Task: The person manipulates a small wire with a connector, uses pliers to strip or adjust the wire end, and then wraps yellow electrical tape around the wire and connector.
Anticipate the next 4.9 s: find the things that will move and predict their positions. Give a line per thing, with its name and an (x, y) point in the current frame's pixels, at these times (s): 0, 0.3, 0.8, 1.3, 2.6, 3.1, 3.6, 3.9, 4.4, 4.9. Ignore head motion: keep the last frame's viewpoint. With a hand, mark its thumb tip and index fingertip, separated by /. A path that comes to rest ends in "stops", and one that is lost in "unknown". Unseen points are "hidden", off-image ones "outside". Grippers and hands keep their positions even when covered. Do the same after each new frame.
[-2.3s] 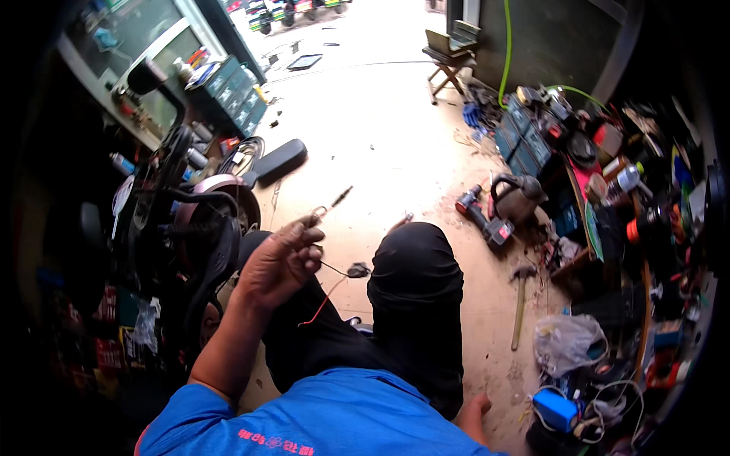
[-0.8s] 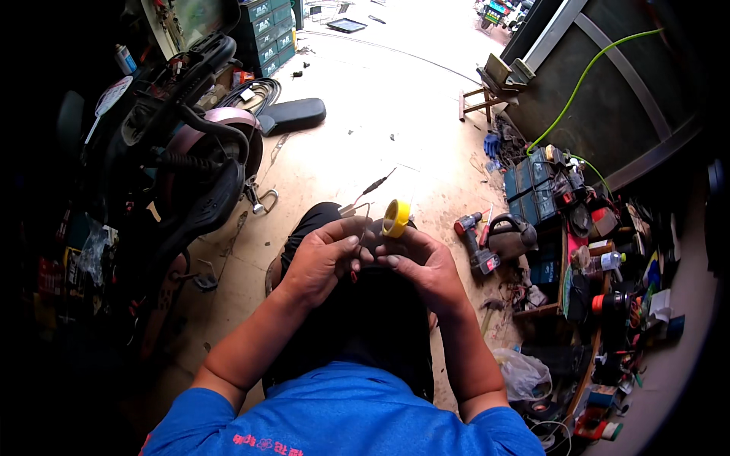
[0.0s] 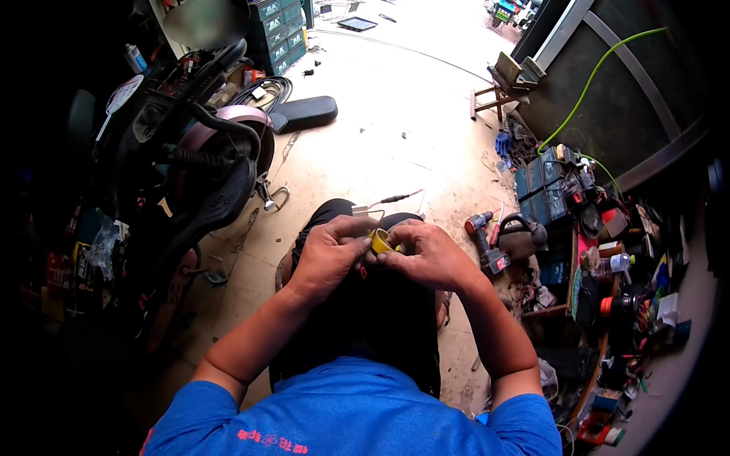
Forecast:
small wire with white connector: (381, 210) (387, 223) (386, 223) (385, 223) (383, 224) (384, 223) (403, 209) (412, 218) (416, 218) (419, 216)
yellow electrical tape roll: (382, 242) (384, 247) (384, 253) (382, 255) (389, 256) (389, 260) (379, 241) (368, 238) (378, 239) (394, 251)
left hand: (369, 241)/(377, 226) (371, 240)/(382, 230) (362, 239)/(377, 231) (361, 248)/(373, 234) (370, 254)/(377, 244) (368, 255)/(374, 246) (379, 259)/(375, 223) (369, 245)/(352, 215) (376, 251)/(375, 225) (368, 248)/(374, 244)
right hand: (386, 257)/(392, 248) (388, 264)/(392, 253) (394, 271)/(398, 265) (391, 273)/(389, 267) (397, 273)/(393, 264) (394, 275)/(393, 265) (388, 254)/(382, 235) (389, 245)/(386, 229) (388, 261)/(386, 248) (404, 253)/(401, 251)

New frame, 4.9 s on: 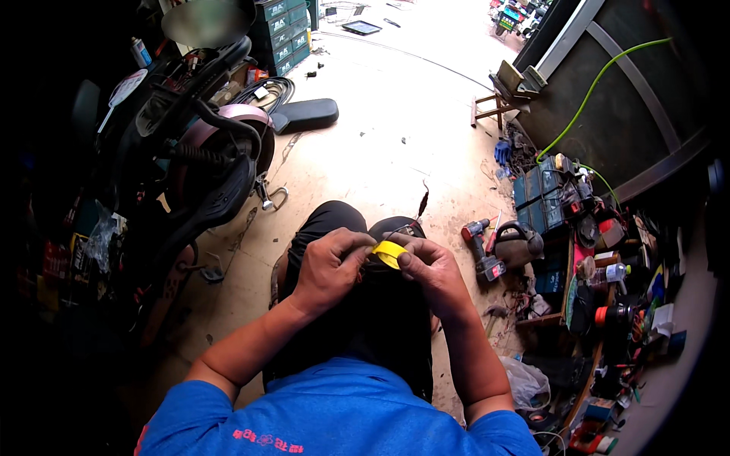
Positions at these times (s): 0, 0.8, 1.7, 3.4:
small wire with white connector: (416, 220) (413, 214) (410, 218) (406, 206)
yellow electrical tape roll: (390, 254) (378, 239) (370, 236) (376, 241)
left hand: (364, 251)/(371, 246) (374, 250)/(373, 225) (375, 254)/(354, 211) (371, 241)/(372, 237)
right hand: (399, 256)/(397, 254) (381, 266)/(387, 222) (386, 252)/(387, 234) (372, 253)/(379, 239)

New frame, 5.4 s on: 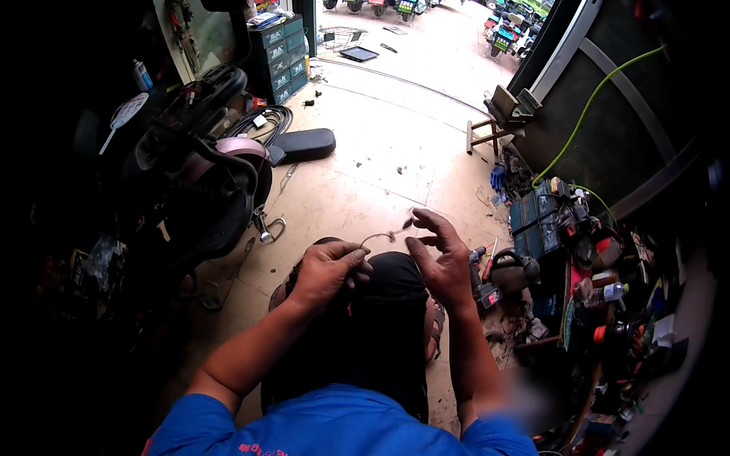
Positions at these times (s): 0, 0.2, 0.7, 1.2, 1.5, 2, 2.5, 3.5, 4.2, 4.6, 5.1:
small wire with white connector: (388, 235) (381, 225) (399, 228) (390, 242) (393, 236) (376, 249) (370, 251) (366, 256) (357, 262) stops
left hand: (364, 253)/(368, 255) (361, 256)/(368, 256) (335, 267)/(342, 240) (370, 333)/(379, 326) (380, 316)/(388, 309) (369, 276)/(377, 270) (372, 276)/(376, 271) (375, 276)/(379, 272) (368, 284)/(370, 284) stops
right hand: (411, 239)/(420, 212) (391, 237)/(392, 212) (403, 234)/(402, 217) (405, 249)/(397, 235) (400, 248)/(399, 224) (387, 267)/(380, 258) (384, 272)/(378, 272) (383, 275)/(376, 277) (380, 283)/(375, 297) (377, 292)/(377, 279) (387, 285)/(383, 282)

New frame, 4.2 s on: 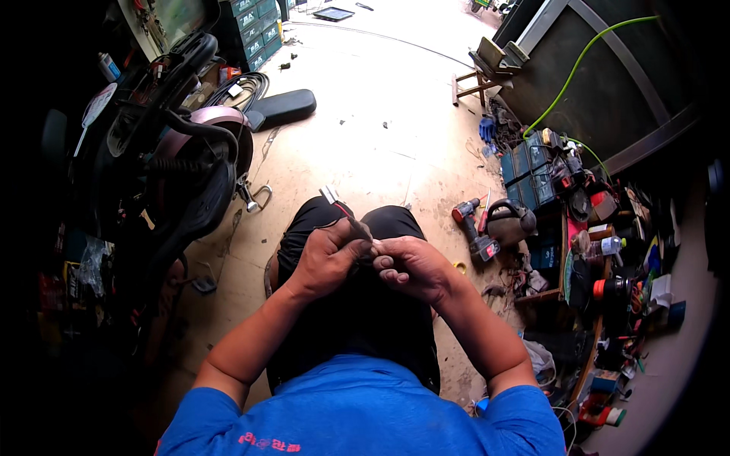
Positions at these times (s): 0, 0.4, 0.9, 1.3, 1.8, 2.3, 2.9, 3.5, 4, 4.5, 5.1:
small wire with white connector: (352, 220) (352, 218) (352, 218) (351, 219) (351, 219) (349, 214) (349, 215) (348, 216) (348, 216) (379, 201) (383, 208)
right hand: (379, 241)/(376, 256) (377, 251)/(377, 237) (387, 243)/(381, 240) (375, 246)/(367, 252) (375, 252)/(374, 244) (382, 247)/(381, 242) (376, 245)/(372, 248) (375, 249)/(370, 252) (375, 246)/(369, 248) (374, 215)/(365, 214) (372, 228)/(373, 219)

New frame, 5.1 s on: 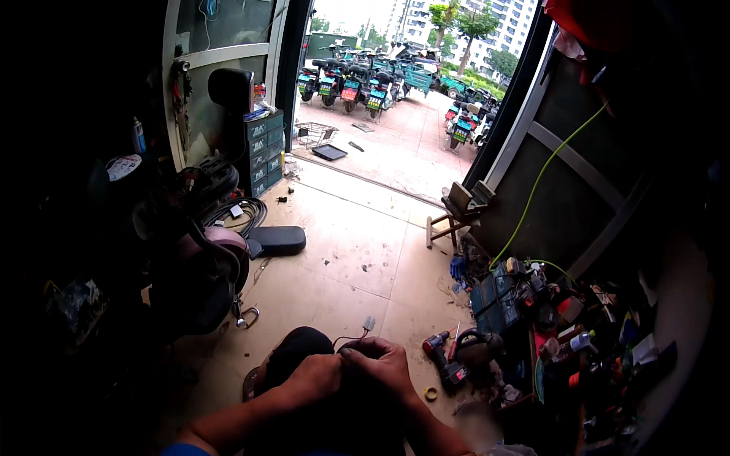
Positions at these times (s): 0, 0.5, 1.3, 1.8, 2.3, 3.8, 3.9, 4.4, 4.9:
small wire with white connector: (357, 339) (370, 344) (332, 337) (337, 344) (352, 348) (349, 349) (349, 348) (348, 351) (357, 348)
yellow electrical tape roll: (431, 394) (431, 394) (431, 394) (431, 394) (431, 387) (345, 370) (345, 369) (349, 370) (350, 363)
right hand: (347, 353)/(348, 347) (353, 356)/(352, 349) (441, 349)/(439, 348) (426, 402)/(432, 395) (427, 394)/(430, 394) (364, 385)/(360, 381) (364, 385)/(361, 381) (365, 382)/(362, 380) (363, 378)/(360, 372)

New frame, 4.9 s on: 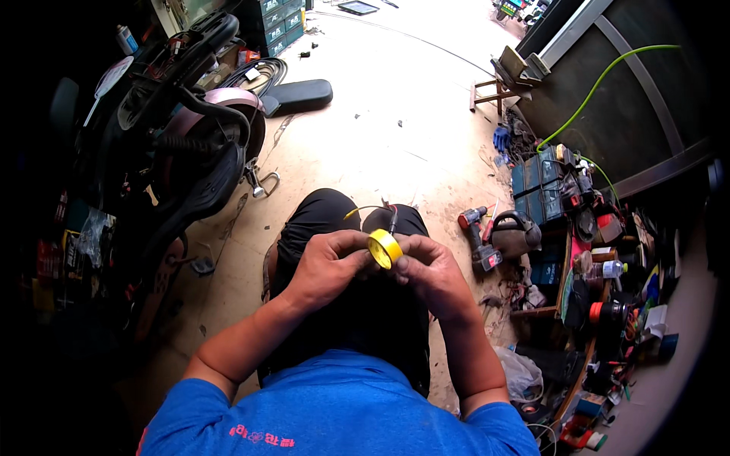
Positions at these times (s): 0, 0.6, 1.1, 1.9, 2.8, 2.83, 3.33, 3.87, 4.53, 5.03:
small wire with white connector: (392, 220) (402, 220) (398, 228) (397, 233) (404, 223) (403, 223) (397, 231) (398, 235) (416, 237) (413, 245)
yellow electrical tape roll: (384, 249) (378, 245) (383, 257) (371, 232) (378, 243) (378, 243) (370, 236) (388, 254) (374, 236) (385, 246)
left hand: (371, 257)/(379, 243) (373, 242)/(375, 226) (370, 251)/(377, 244) (362, 239)/(359, 213) (380, 255)/(376, 218) (381, 256)/(374, 215) (368, 239)/(367, 218) (371, 250)/(380, 243) (373, 246)/(365, 214) (378, 248)/(385, 234)
right hand: (397, 264)/(393, 255) (390, 249)/(391, 243) (388, 267)/(389, 265) (386, 260)/(392, 247) (383, 269)/(385, 254) (383, 267)/(385, 252) (388, 257)/(393, 243) (395, 265)/(395, 264) (392, 257)/(393, 245) (383, 265)/(384, 242)

